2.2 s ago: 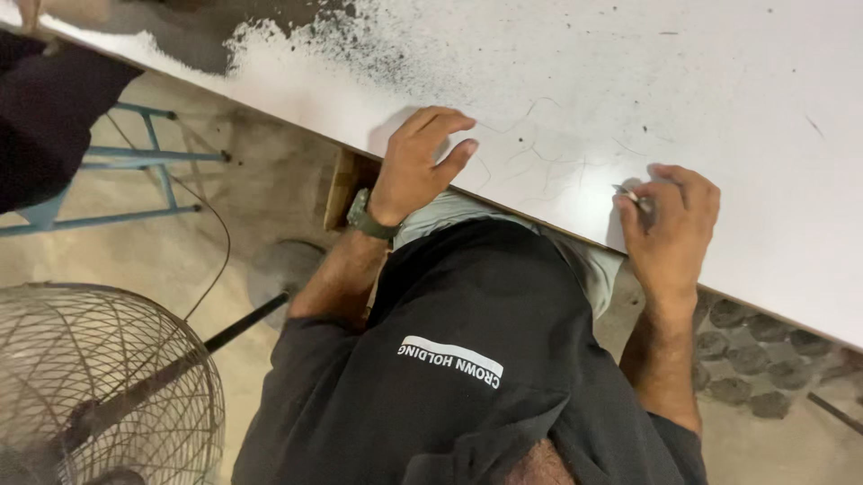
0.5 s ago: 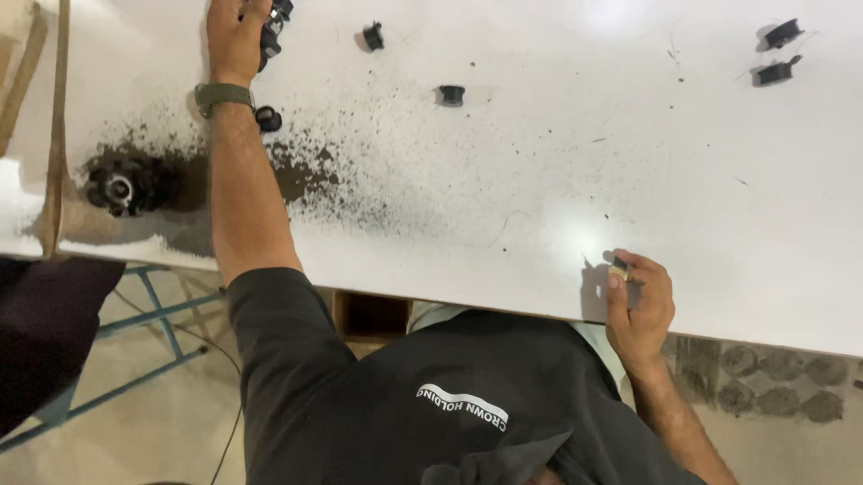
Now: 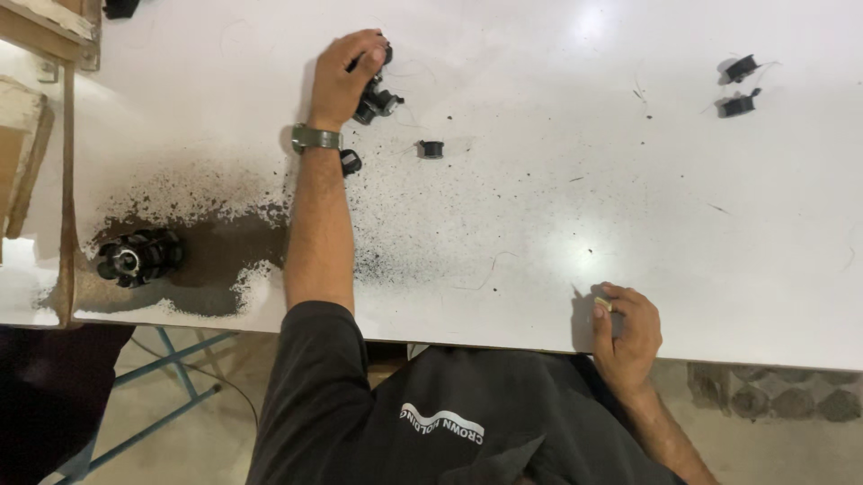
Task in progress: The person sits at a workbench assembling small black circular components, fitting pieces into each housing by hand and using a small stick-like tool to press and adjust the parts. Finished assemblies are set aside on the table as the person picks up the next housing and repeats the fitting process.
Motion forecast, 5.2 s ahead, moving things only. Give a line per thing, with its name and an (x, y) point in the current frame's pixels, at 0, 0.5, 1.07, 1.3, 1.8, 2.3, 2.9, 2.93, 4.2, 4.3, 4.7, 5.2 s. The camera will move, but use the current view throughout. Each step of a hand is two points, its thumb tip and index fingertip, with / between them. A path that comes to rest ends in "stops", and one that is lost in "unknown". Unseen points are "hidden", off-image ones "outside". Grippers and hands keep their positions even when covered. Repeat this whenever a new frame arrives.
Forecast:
small blade tool with taped handle: (603, 304) (613, 304) (488, 255) (612, 266) (581, 308) (527, 337) (570, 316) (569, 315) (572, 312) (559, 311) (569, 312) (597, 334)
black round stator with metal hub: (128, 260) (128, 260) (128, 260) (128, 260) (128, 260) (128, 260) (407, 260) (419, 260) (531, 299) (523, 297) (531, 300) (563, 307)
black round stator with metal hub: (154, 253) (154, 253) (154, 253) (154, 253) (154, 253) (154, 253) (405, 274) (414, 275) (495, 332) stops
small black plastic bobbin: (349, 162) (438, 178) (492, 288) (491, 270) hidden hidden hidden hidden hidden hidden hidden hidden
left hand: (384, 54)/(384, 39) (466, 183)/(438, 157) (491, 315)/(468, 265) (504, 294)/(501, 254) (493, 311)/(487, 262) outside/(37, 206) (426, 305)/(412, 257) (434, 301)/(428, 255) (541, 317)/(542, 305) (535, 315)/(529, 300) (539, 314)/(531, 306) (568, 316)/(568, 311)
right hand: (600, 304)/(608, 305) (607, 311)/(610, 307) (497, 266)/(496, 244) (607, 278)/(596, 263) (578, 315)/(581, 311) (524, 344)/(537, 345) (563, 324)/(571, 323) (563, 323)/(571, 323) (571, 318)/(587, 309) (559, 316)/(572, 307) (563, 311)/(572, 306) (590, 330)/(599, 327)

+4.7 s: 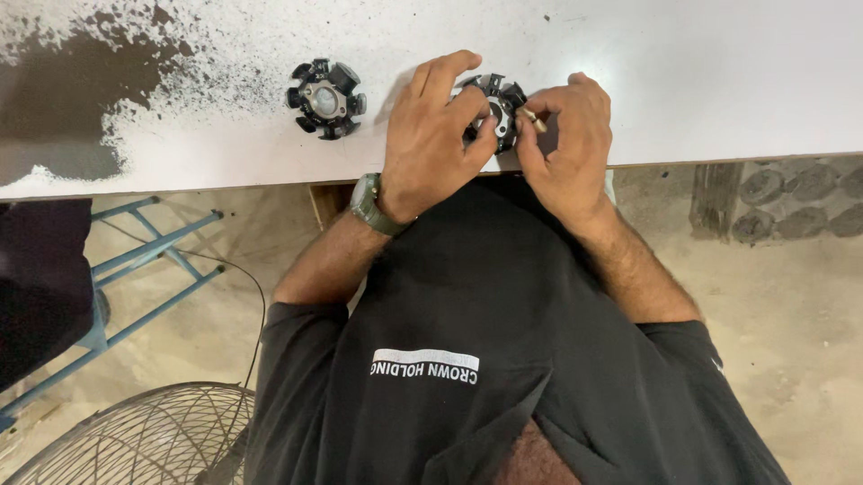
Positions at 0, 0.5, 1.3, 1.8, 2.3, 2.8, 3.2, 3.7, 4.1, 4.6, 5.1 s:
small blade tool with taped handle: (531, 117) (568, 143) (543, 147) (567, 150) (591, 120) (549, 95) (529, 93) (518, 119) (514, 119) (531, 132) (696, 8)
black round stator with metal hub: (489, 113) (538, 120) (506, 125) (534, 127) (550, 116) (504, 91) (485, 86) (489, 97) (489, 102) (506, 106) (673, 14)
left hand: (492, 124)/(481, 113) (531, 123)/(530, 115) (508, 130)/(500, 124) (532, 129)/(526, 123) (539, 121)/(528, 97) (494, 90)/(490, 67) (467, 78)/(472, 63) (472, 89)/(474, 73) (469, 101)/(468, 89) (486, 113)/(488, 99) (417, 106)/(384, 78)
right hand: (525, 119)/(534, 106) (560, 140)/(570, 131) (536, 146)/(547, 139) (557, 142)/(564, 136) (584, 121)/(599, 111) (539, 94)/(547, 83) (518, 90)/(523, 79) (508, 111)/(513, 104) (504, 113)/(510, 105) (518, 109)/(520, 106) (692, 22)/(700, 3)

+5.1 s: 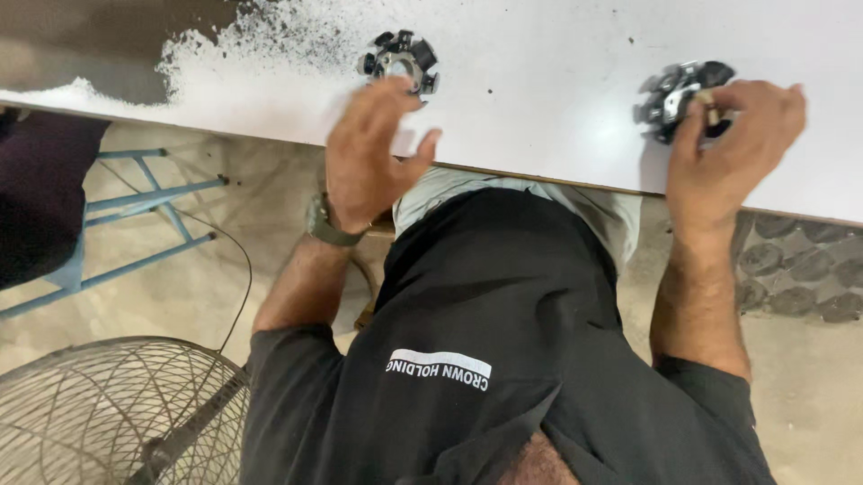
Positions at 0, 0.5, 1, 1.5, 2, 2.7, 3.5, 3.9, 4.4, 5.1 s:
small blade tool with taped handle: (707, 102) (601, 150) (564, 124) (571, 131) (560, 156) (559, 155) (562, 157) (558, 158) stops
black round stator with metal hub: (685, 104) (742, 86) stops
black round stator with metal hub: (399, 69) (518, 113) (541, 122) (542, 129) (535, 127) (534, 129) (528, 133) stops
left hand: (440, 133)/(416, 102) (536, 149)/(508, 88) (529, 139)/(520, 124) (500, 134)/(496, 111) (524, 136)/(524, 119) (532, 134)/(525, 126) (527, 139)/(520, 124) (524, 133)/(523, 123) (529, 138)/(523, 130) (527, 139)/(518, 132)
right hand: (701, 114)/(711, 99) (599, 157)/(617, 150) (557, 124)/(569, 116) (561, 128)/(573, 117) (552, 153)/(563, 143) (551, 150)/(562, 142) (551, 150)/(562, 145) stops

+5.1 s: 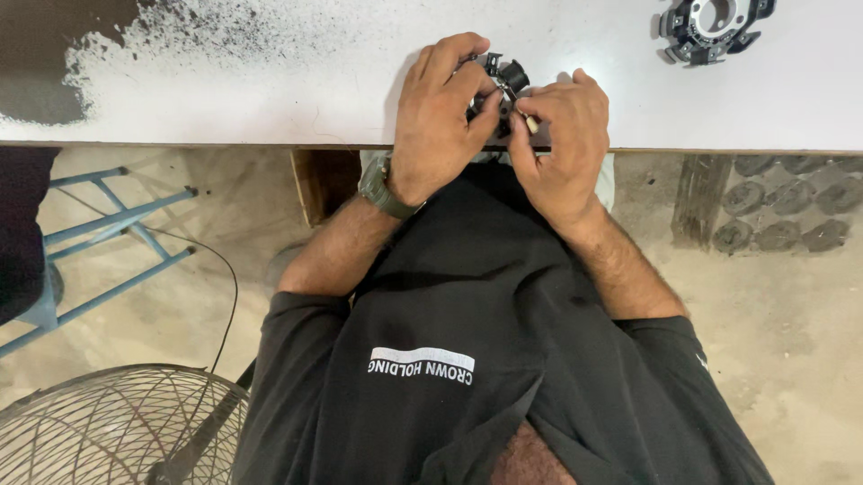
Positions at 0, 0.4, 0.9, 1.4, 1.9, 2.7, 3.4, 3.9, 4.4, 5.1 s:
small blade tool with taped handle: (527, 120) (529, 120) (529, 116) (532, 112) (577, 75) (571, 80) (521, 71) (527, 80) (526, 81) (520, 110)
black round stator with metal hub: (492, 94) (493, 92) (496, 86) (504, 86) (498, 70) (498, 70) (483, 80) (481, 85) (481, 87) (492, 94)
left hand: (494, 100)/(484, 93) (493, 96)/(487, 85) (490, 100)/(489, 91) (492, 99)/(492, 91) (526, 158)/(526, 133) (505, 190)/(503, 180) (485, 78)/(479, 45) (479, 79)/(479, 47) (471, 84)/(476, 64) (478, 84)/(485, 59)
right hand: (518, 115)/(526, 105) (519, 115)/(525, 104) (520, 111)/(526, 102) (526, 105)/(525, 95) (575, 84)/(594, 70) (575, 105)/(566, 94) (520, 78)/(533, 61) (518, 79)/(528, 65) (516, 80)/(524, 67) (509, 105)/(516, 94)

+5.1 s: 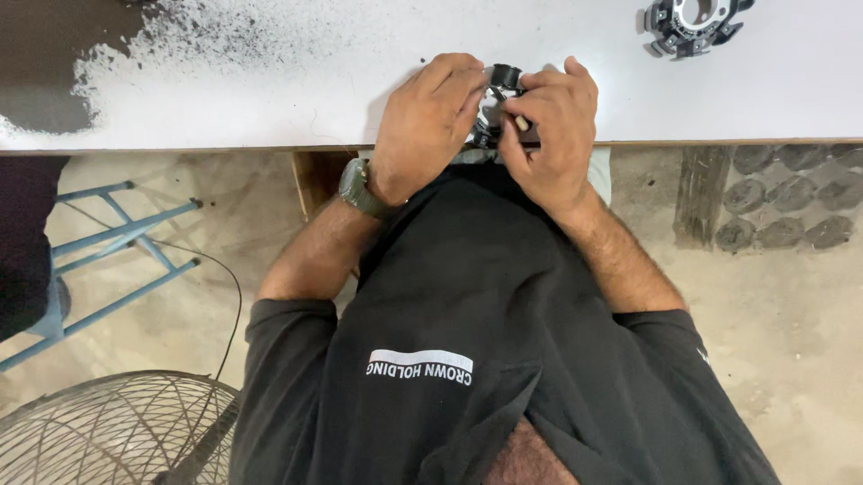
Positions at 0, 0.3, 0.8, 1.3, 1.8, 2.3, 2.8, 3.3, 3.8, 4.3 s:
small blade tool with taped handle: (518, 120) (520, 117) (517, 117) (533, 101) (697, 24) (715, 31) (522, 102) (512, 106) (517, 102) (516, 100)
black round stator with metal hub: (491, 105) (492, 104) (490, 102) (498, 91) (656, 35) (677, 23) stops
black round stator with metal hub: hidden hidden hidden hidden outside (446, 66) (480, 78) stops
left hand: (476, 96)/(482, 72) (479, 98)/(482, 75) (466, 98)/(468, 88) (473, 91)/(468, 73) outside (483, 114)/outside (482, 89)/(475, 76) (474, 97)/(472, 87) (478, 89)/(470, 85) (480, 89)/(468, 93)
right hand: (507, 115)/(514, 105) (509, 112)/(514, 100) (506, 110)/(511, 102) (525, 97)/(527, 86) (697, 53)/(709, 27) (706, 46)/(731, 30) (514, 103)/(523, 88) (504, 104)/(507, 93) (509, 102)/(514, 90) (506, 97)/(508, 85)

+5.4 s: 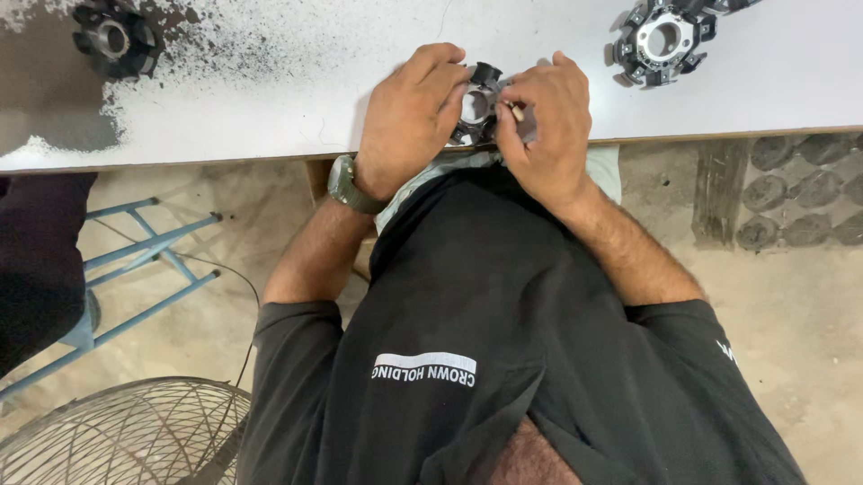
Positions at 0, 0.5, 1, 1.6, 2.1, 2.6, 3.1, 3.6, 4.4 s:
small blade tool with taped handle: (514, 110) (503, 118) (502, 118) (663, 89) (793, 79) (771, 92) (810, 74) (631, 35) (613, 80)
black round stator with metal hub: (662, 39) (662, 39) (662, 39) (662, 39) (679, 33) hidden hidden hidden hidden
black round stator with metal hub: (476, 104) (478, 106) (481, 106) (492, 105) (651, 40) outside hidden hidden hidden
black round stator with metal hub: (115, 38) (115, 38) (115, 38) (115, 38) (115, 38) (115, 38) (115, 38) (265, 56) (462, 79)
left hand: (461, 91)/(465, 73) (459, 94)/(460, 87) (455, 109)/(453, 100) (523, 141)/(495, 29) (667, 88)/outside (761, 6)/outside (555, 149)/(593, 88) unknown
right hand: (503, 108)/(507, 96) (490, 113)/(493, 100) (486, 110)/(490, 101) (656, 95)/(687, 88) (790, 91)/(812, 85) (765, 102)/(794, 96) (794, 90)/(824, 83) (631, 48)/(652, 27) (611, 88)/(632, 66)

